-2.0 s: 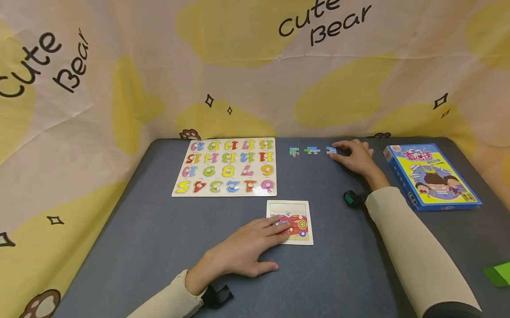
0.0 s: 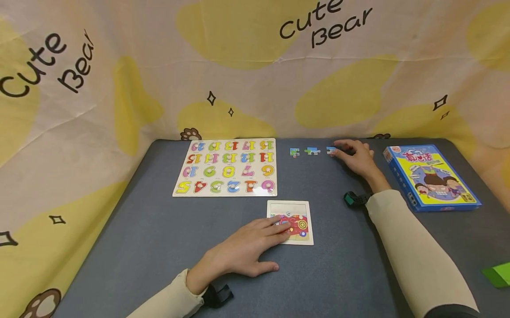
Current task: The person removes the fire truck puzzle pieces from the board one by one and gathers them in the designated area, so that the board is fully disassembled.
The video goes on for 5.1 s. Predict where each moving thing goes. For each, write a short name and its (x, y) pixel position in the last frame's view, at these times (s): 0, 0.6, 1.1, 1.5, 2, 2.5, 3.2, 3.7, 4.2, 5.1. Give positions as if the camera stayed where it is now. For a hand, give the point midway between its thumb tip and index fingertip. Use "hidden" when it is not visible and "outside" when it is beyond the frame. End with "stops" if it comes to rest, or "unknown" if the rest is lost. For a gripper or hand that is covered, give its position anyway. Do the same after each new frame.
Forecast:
left hand: (282, 252) (282, 253) (283, 252) (272, 224) stops
right hand: (333, 146) (319, 162) (302, 180) (290, 199) (277, 219) (276, 220) stops

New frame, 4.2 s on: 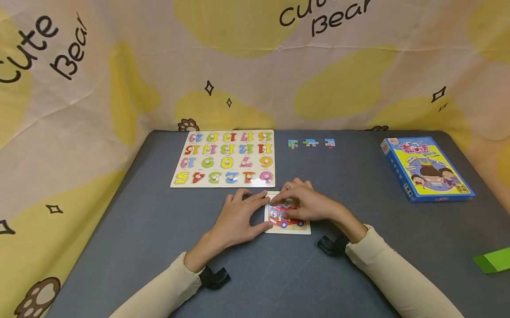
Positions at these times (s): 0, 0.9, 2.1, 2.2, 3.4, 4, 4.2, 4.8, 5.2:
pink and blue truck cab puzzle piece: (274, 213) (275, 213) (276, 212) (276, 212) (294, 185) (299, 167) (299, 166) (297, 161) (297, 160)
right hand: (274, 211) (272, 213) (271, 212) (271, 212) (291, 186) (298, 167) (298, 165) (295, 160) (296, 161)

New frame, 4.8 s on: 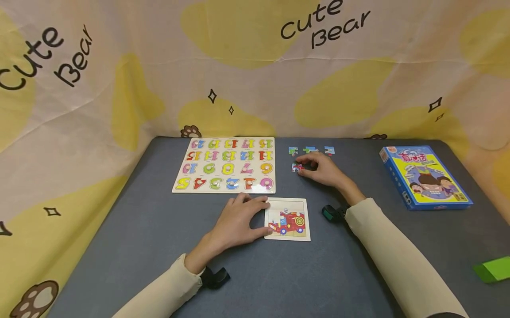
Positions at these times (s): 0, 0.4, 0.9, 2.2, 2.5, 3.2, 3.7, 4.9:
right hand: (295, 166) (296, 168) (293, 164) (293, 161) (295, 165) (285, 212) (283, 216) (284, 216)

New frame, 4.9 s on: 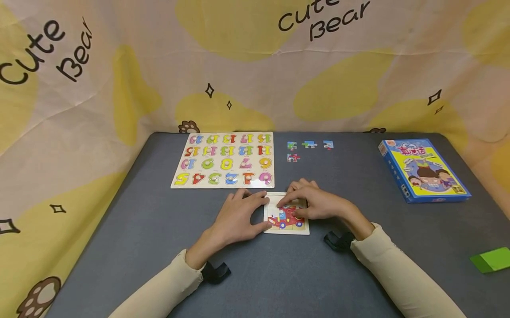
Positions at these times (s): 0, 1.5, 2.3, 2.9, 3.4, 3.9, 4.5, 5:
red and blue truck body puzzle piece: (285, 214) (286, 213) (286, 212) (287, 211) (287, 207) (296, 191) (309, 171) (312, 166)
right hand: (283, 211) (283, 211) (282, 214) (282, 213) (282, 207) (292, 191) (306, 170) (308, 164)

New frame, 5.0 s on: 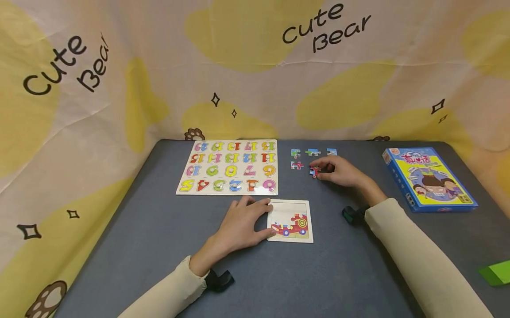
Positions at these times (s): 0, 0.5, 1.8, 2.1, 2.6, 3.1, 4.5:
right hand: (311, 171) (310, 166) (315, 165) (315, 165) (316, 164) (309, 183) (295, 225)

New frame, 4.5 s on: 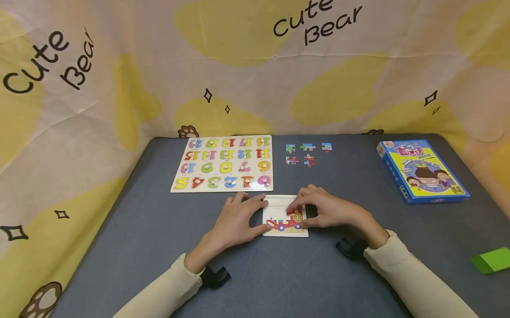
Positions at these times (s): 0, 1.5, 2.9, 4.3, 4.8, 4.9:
red puzzle piece with yellow hose reel: (296, 216) (296, 215) (295, 215) (314, 185) (322, 174) (324, 173)
right hand: (290, 221) (291, 219) (291, 216) (310, 187) (319, 176) (320, 174)

